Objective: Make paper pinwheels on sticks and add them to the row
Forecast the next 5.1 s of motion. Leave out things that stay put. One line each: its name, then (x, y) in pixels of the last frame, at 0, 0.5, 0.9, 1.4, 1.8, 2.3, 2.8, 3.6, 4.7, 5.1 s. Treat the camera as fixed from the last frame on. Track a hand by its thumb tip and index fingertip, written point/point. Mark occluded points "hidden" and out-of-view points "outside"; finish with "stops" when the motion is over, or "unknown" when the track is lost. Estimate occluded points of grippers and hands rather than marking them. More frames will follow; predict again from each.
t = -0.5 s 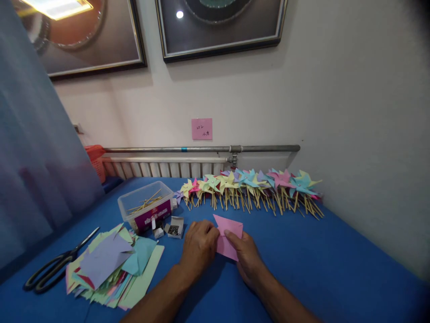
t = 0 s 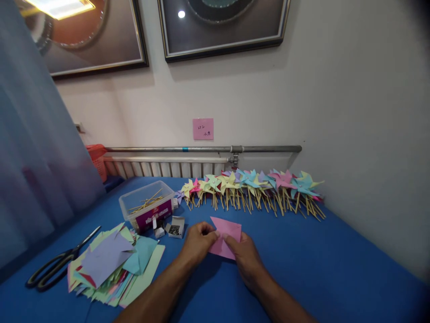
pink paper pinwheel: (225, 238) (222, 240) (221, 240) (221, 243) (221, 244) (222, 242) (222, 242) (215, 235) (217, 240) (218, 240)
left hand: (217, 232)/(215, 236) (220, 236)/(211, 237) (217, 235)/(210, 238) (218, 238)/(210, 239) (218, 239)/(212, 239) (218, 234)/(214, 238) (219, 235)/(214, 239) (212, 231)/(204, 232) (217, 237)/(211, 236) (218, 238)/(211, 237)
right hand: (221, 233)/(220, 229) (218, 234)/(217, 228) (228, 225)/(221, 227) (222, 230)/(223, 232) (219, 234)/(223, 233) (222, 232)/(226, 232) (222, 232)/(225, 232) (224, 231)/(222, 216) (221, 230)/(225, 237) (222, 231)/(226, 238)

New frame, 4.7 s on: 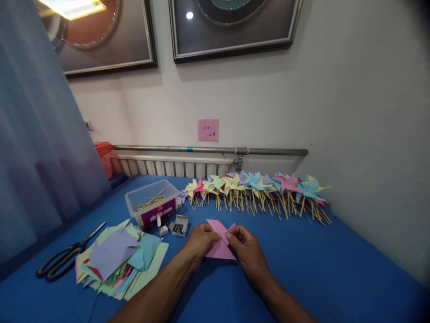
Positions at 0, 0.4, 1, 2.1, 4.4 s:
pink paper pinwheel: (221, 240) (222, 240) (223, 241) (222, 238) (232, 233)
left hand: (221, 237)/(215, 236) (222, 238)/(215, 237) (222, 239)/(216, 238) (222, 232)/(215, 236) (224, 242)/(231, 242)
right hand: (226, 230)/(229, 238) (226, 231)/(230, 239) (226, 232)/(229, 228) (227, 228)/(228, 223) (230, 228)/(227, 230)

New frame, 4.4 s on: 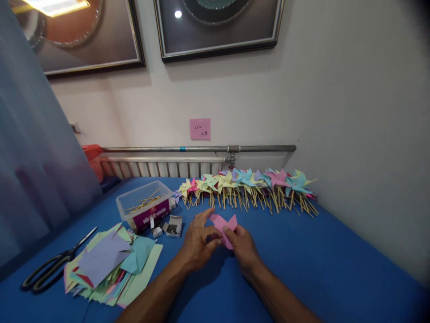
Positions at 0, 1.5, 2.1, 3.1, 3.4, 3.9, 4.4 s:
pink paper pinwheel: (225, 230) (221, 229) (216, 233) stops
left hand: (217, 240)/(224, 239) (208, 227)/(209, 228) (218, 232)/(209, 235) (179, 216)/(181, 218) (172, 228)/(176, 231) (171, 229)/(172, 229) (173, 226)/(174, 230)

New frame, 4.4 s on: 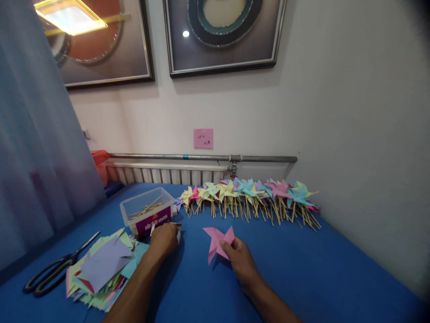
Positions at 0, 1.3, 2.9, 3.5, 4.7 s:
left hand: (174, 234)/(175, 237) (199, 240)/(199, 244) (215, 243)/(217, 247) (215, 241)/(216, 247) (214, 242)/(214, 247)

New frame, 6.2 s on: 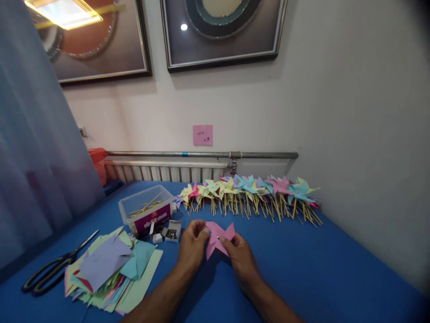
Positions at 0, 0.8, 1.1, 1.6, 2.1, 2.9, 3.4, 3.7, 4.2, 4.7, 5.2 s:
pink paper pinwheel: (218, 239) (215, 240) (217, 241) (216, 241) (217, 242) (216, 243) (215, 241) (215, 241) (225, 233) (224, 235) (222, 237)
thin wooden stick: hidden hidden hidden hidden hidden hidden hidden hidden (196, 221) (209, 234) (211, 239)
left hand: (209, 229)/(207, 225) (217, 241)/(214, 239) (218, 241)/(218, 240) (218, 240)/(218, 241) (218, 232)/(216, 242) unknown

